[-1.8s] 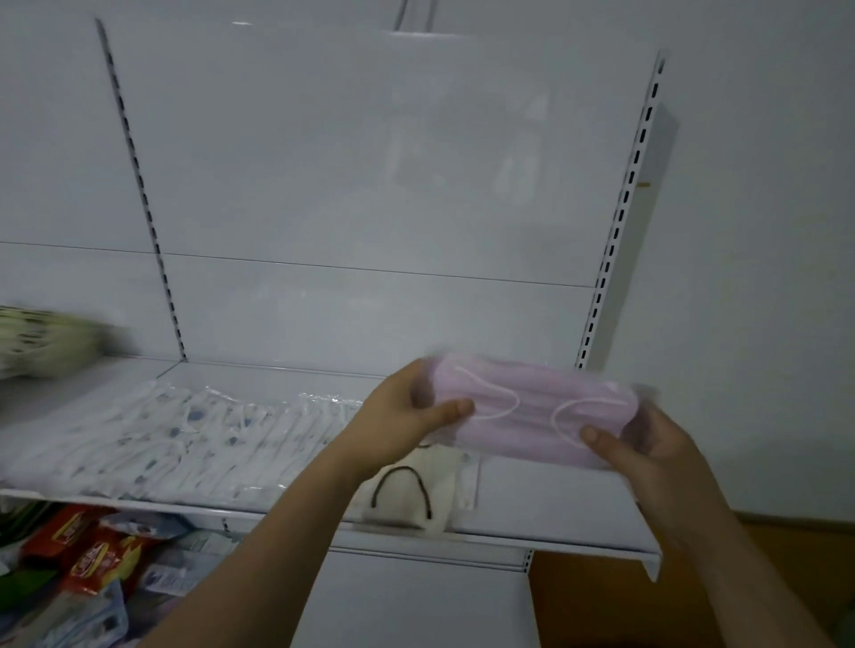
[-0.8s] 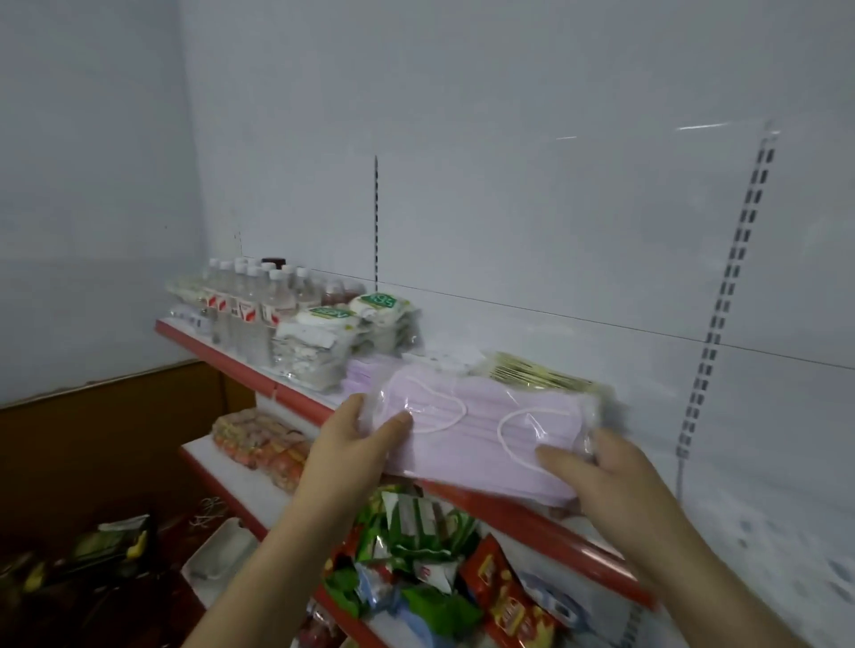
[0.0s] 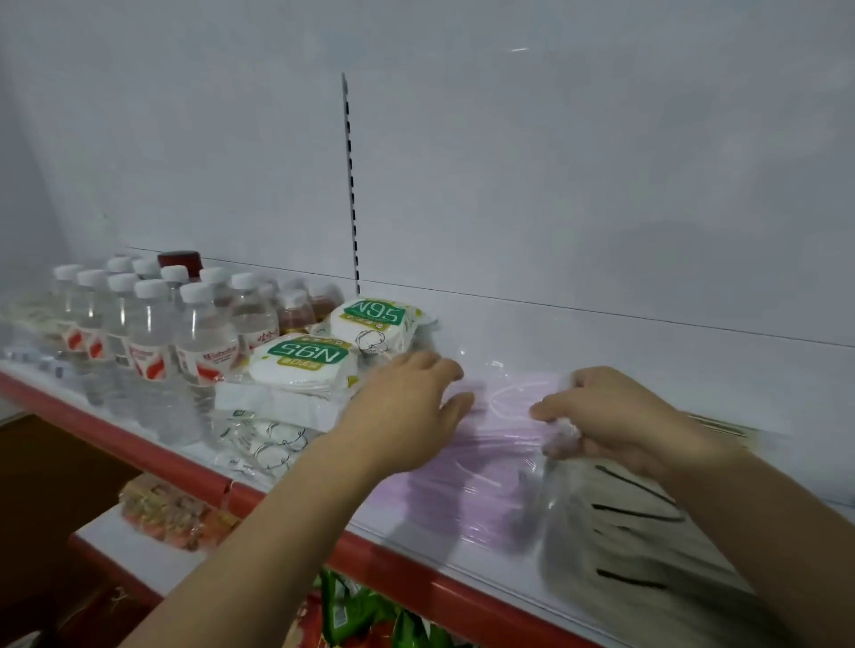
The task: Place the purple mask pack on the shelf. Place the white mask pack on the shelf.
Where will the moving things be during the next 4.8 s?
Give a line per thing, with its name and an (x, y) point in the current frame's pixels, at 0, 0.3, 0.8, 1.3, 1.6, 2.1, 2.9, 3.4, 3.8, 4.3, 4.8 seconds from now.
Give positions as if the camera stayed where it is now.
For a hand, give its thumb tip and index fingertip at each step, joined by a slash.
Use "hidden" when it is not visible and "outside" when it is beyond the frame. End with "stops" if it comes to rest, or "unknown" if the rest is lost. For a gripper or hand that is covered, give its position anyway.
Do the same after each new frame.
purple mask pack: (497, 417) (479, 432) (452, 435) stops
single white mask pack: outside outside outside outside outside outside hidden outside outside outside (706, 409)
left hand: (466, 388)/(455, 369) (458, 422)/(456, 420) (457, 406)/(461, 400) (613, 419)/(619, 409) outside unknown
right hand: (534, 423)/(557, 408) (509, 437)/(530, 430) (516, 394)/(540, 371) (692, 413)/(687, 397) outside unknown

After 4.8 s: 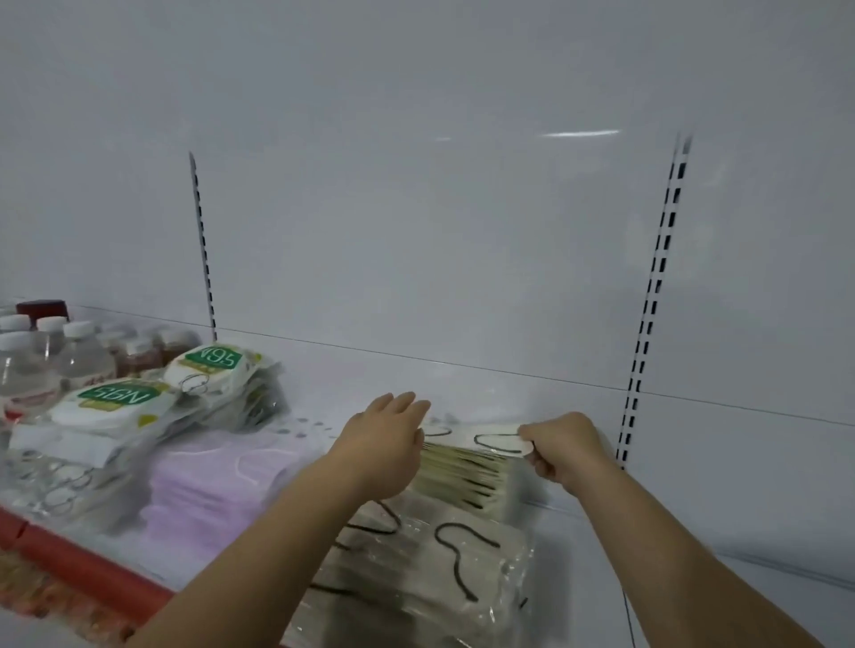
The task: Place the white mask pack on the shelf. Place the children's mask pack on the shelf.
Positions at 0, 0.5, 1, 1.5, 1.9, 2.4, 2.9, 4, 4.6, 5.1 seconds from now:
single white mask pack: (470, 438) (455, 447) stops
left hand: (419, 424)/(427, 394) (420, 436)/(443, 426) (764, 553)/(742, 565) outside outside outside outside outside outside outside
right hand: (523, 441)/(524, 447) (526, 431)/(550, 446) (844, 525)/(845, 547) outside outside outside outside outside outside outside

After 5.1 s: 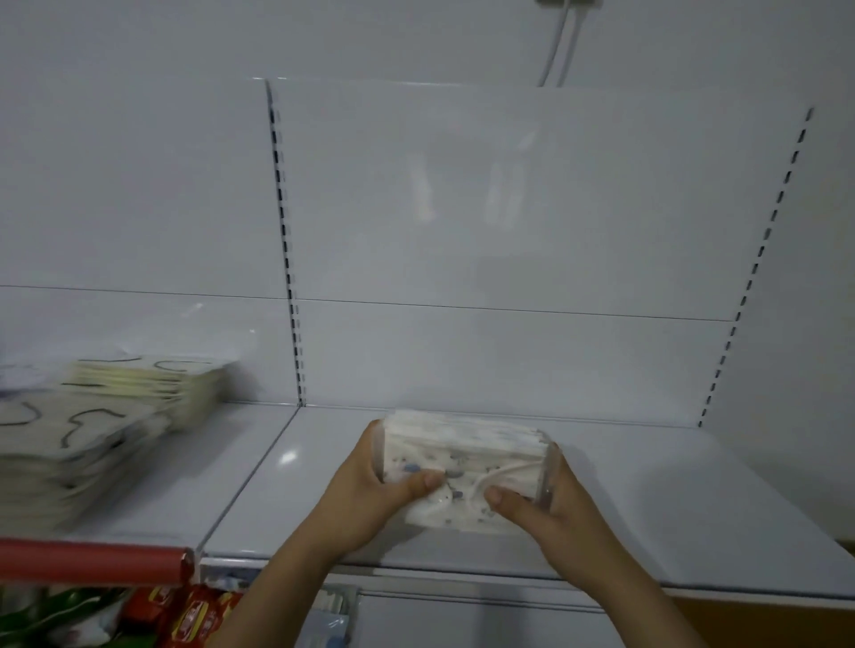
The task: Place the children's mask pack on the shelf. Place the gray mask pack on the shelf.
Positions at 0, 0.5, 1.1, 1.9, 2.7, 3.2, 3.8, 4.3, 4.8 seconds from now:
patterned children's mask packs: (465, 470) (147, 429) outside (29, 362) (18, 352) stops
gray mask pack: (60, 434) (60, 434) (60, 434) (60, 434) (60, 434) (60, 434) (79, 454) (68, 460) (63, 462)
left hand: (437, 478)/(415, 431) (39, 385)/(60, 395) outside outside outside/(5, 310) outside outside/(27, 436) (7, 529)/(38, 427) outside/(39, 426)
right hand: (487, 492)/(506, 435) (137, 438)/(179, 400) outside (13, 342)/(25, 345) outside/(30, 290) (80, 367)/(152, 369) (4, 448)/(100, 426) outside/(39, 439) outside/(61, 431)

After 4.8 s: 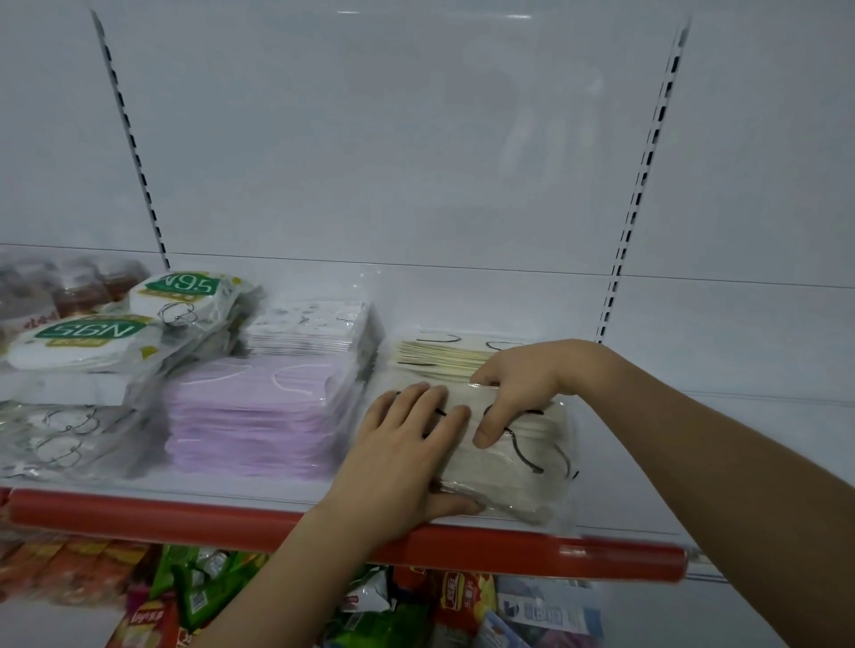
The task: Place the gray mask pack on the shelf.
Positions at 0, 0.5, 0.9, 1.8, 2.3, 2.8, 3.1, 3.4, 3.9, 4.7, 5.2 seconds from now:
gray mask pack: (474, 448) (477, 445) (531, 402) (758, 451) (771, 453) (787, 468) (807, 464) (806, 468) (820, 469) (815, 442) outside
single gray mask pack: hidden hidden hidden (768, 400) (798, 392) (813, 390) outside (803, 410) hidden hidden hidden
left hand: (482, 502)/(461, 412) (475, 493)/(455, 401) (498, 455)/(462, 346) (755, 455)/(689, 381) (747, 460)/(689, 374) (756, 465)/(718, 395) (775, 461)/(743, 399) (775, 456)/(742, 399) (776, 458)/(738, 380) (766, 453)/(745, 388) (806, 463)/(789, 406)
right hand: (475, 444)/(483, 418) (474, 447)/(470, 420) (544, 405)/(535, 369) (813, 469)/(766, 406) outside/(808, 380) (843, 381)/(842, 392) outside (817, 404)/(826, 417) outside/(829, 403) outside outside

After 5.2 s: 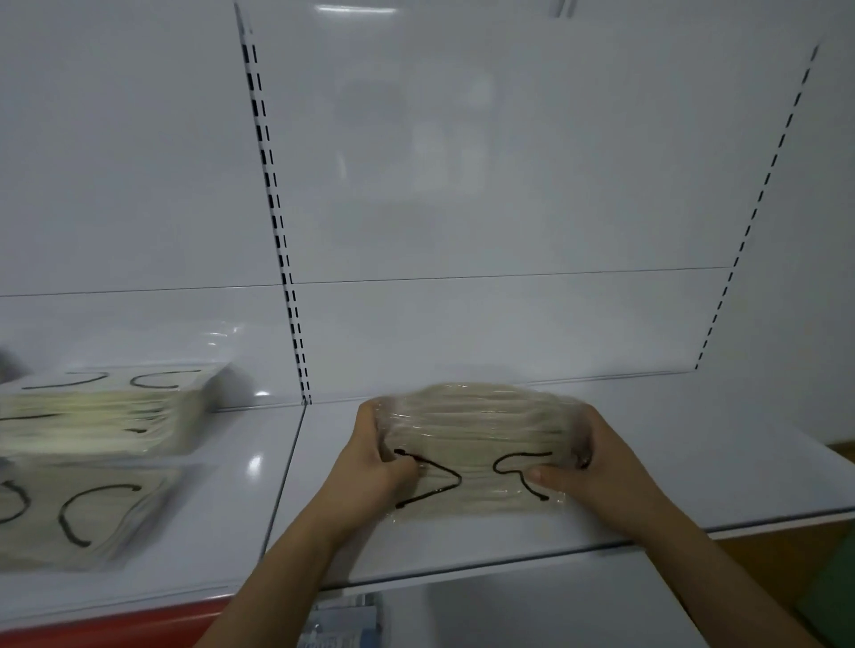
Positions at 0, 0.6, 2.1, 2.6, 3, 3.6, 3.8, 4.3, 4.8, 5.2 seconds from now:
gray mask pack: (481, 452) (680, 372) (650, 352) stops
gray mask pack: (60, 516) (60, 516) (60, 516) (60, 516) (60, 516) (58, 517) (53, 517) (32, 491) (64, 508) (80, 513)
left hand: (416, 466)/(411, 407) (650, 382)/(627, 333) (653, 350)/(586, 339) (577, 410)/(572, 403) (144, 594)/(189, 573) outside/(5, 510) (10, 514)/(8, 514) outside outside outside
right hand: (534, 479)/(543, 412) (742, 391)/(748, 343) (743, 353)/(759, 319) (647, 414)/(637, 374) (299, 544)/(309, 490) (89, 504)/(146, 482) (92, 511)/(144, 493) (66, 505)/(102, 411) (116, 508)/(132, 445) (141, 515)/(164, 472)

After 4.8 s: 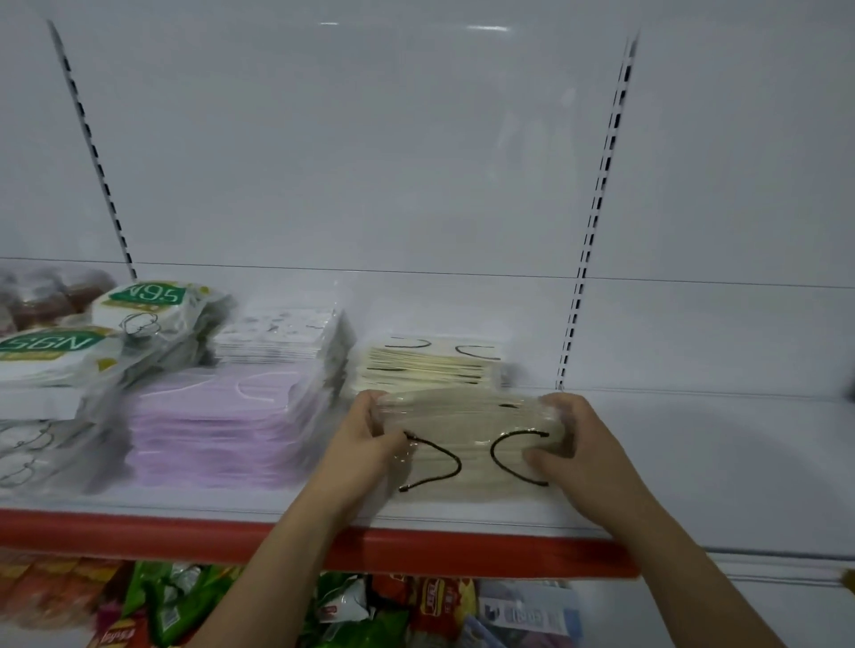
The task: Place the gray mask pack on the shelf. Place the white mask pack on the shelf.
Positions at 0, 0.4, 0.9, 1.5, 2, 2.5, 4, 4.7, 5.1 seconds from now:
single white mask pack: (441, 347) (441, 347) (441, 347) (441, 347) (441, 347) (441, 347) (441, 347) (441, 351) (457, 331)
gray mask pack: (474, 444) (491, 449) (724, 447) outside outside outside hidden hidden hidden
stack of white mask packs: (427, 370) (427, 370) (427, 370) (427, 370) (427, 370) (427, 370) (427, 370) (441, 375) (453, 355)
left hand: (411, 442)/(406, 411) (435, 459)/(424, 431) (642, 428)/(630, 418) outside outside outside (474, 383)/(438, 371) (400, 363)/(405, 356) (402, 355)/(389, 339)
right hand: (524, 450)/(536, 401) (544, 459)/(552, 427) (791, 458)/(822, 457) outside outside outside (542, 350)/(541, 378) (465, 348)/(469, 347) (481, 330)/(514, 293)

